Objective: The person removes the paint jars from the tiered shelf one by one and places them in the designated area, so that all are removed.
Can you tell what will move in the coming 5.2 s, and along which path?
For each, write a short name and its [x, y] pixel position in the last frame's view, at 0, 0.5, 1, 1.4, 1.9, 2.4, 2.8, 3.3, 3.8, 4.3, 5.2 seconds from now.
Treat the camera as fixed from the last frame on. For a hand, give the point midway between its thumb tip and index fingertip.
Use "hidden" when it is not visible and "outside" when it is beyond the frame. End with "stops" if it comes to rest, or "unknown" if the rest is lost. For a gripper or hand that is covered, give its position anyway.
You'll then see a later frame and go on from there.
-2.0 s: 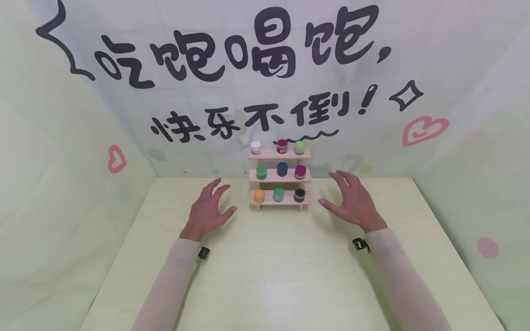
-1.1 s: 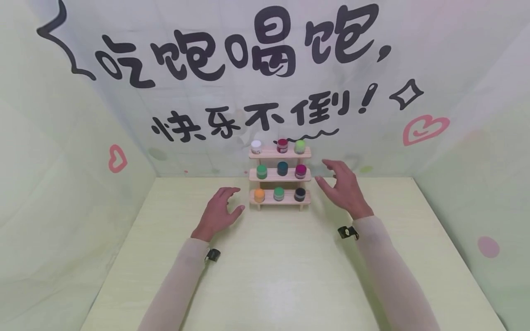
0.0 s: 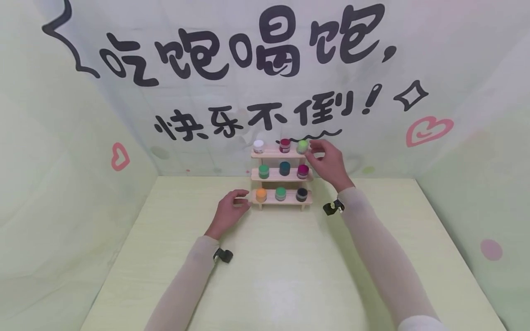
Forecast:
light green paint jar: [303, 145] [303, 145] [304, 146] [309, 148] [316, 153] [323, 161] [330, 170] [336, 178] [338, 183] [338, 186] [337, 187]
right hand: [309, 147] [304, 143] [305, 145] [309, 146] [316, 150] [324, 159] [331, 168] [338, 177] [341, 181] [341, 185] [346, 180]

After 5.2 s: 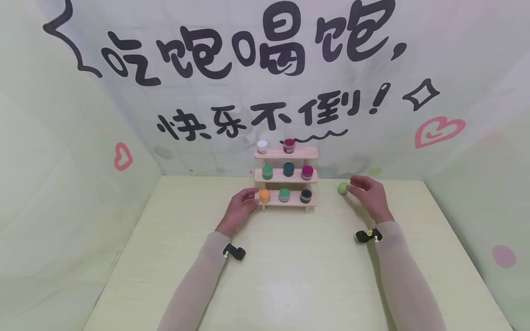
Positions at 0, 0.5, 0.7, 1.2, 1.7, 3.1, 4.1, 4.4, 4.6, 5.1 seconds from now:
dark red paint jar: [289, 145] [289, 145] [289, 145] [289, 145] [289, 145] [288, 147] [296, 151] [301, 155] [306, 157] [322, 162]
right hand: [352, 182] [349, 173] [345, 168] [327, 159] [312, 151] [289, 145] [296, 149] [301, 152] [306, 155] [321, 160]

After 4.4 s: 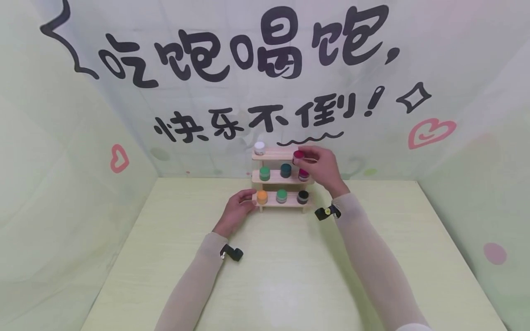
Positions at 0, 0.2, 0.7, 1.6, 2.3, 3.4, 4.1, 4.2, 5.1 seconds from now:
dark red paint jar: [298, 157] [303, 159] [318, 165] [342, 171] [356, 182] [354, 189] stops
right hand: [298, 155] [303, 157] [318, 162] [342, 169] [357, 180] [358, 186] [364, 171] [362, 170] [339, 158]

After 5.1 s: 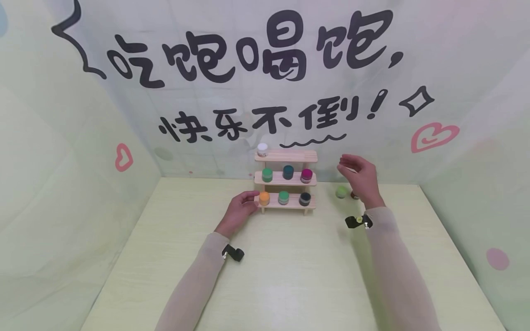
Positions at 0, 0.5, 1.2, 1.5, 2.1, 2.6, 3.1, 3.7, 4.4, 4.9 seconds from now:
white paint jar: [263, 149] [263, 149] [263, 149] [263, 149] [263, 149] [263, 150] [268, 151] [280, 155] [298, 162] [313, 164]
right hand: [342, 161] [325, 154] [297, 149] [285, 149] [267, 147] [262, 148] [267, 149] [280, 152] [299, 159] [315, 162]

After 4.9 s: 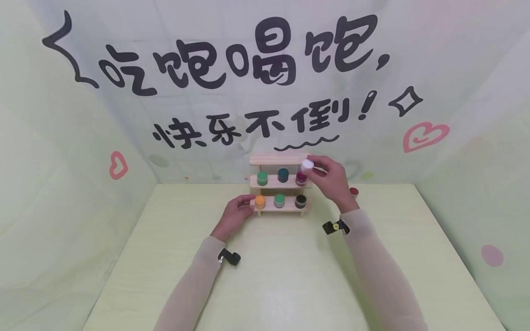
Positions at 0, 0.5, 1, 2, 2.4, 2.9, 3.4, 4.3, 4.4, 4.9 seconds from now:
white paint jar: [306, 166] [324, 175] [337, 179] [361, 184] [367, 186] [370, 191] stops
right hand: [308, 164] [324, 173] [339, 179] [364, 182] [369, 185] [372, 190] [371, 191] [362, 176] [358, 174] [336, 172]

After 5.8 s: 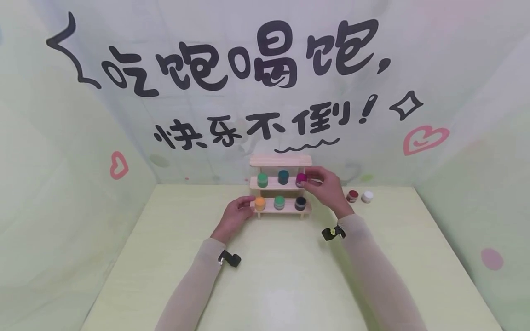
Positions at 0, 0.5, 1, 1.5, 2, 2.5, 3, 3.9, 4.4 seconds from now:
magenta paint jar: [301, 179] [300, 179] [302, 179] [305, 182] [318, 184] [334, 193] [342, 203] [343, 210] [341, 210]
right hand: [304, 177] [300, 178] [301, 179] [305, 181] [318, 184] [334, 192] [342, 202] [343, 210] [348, 203]

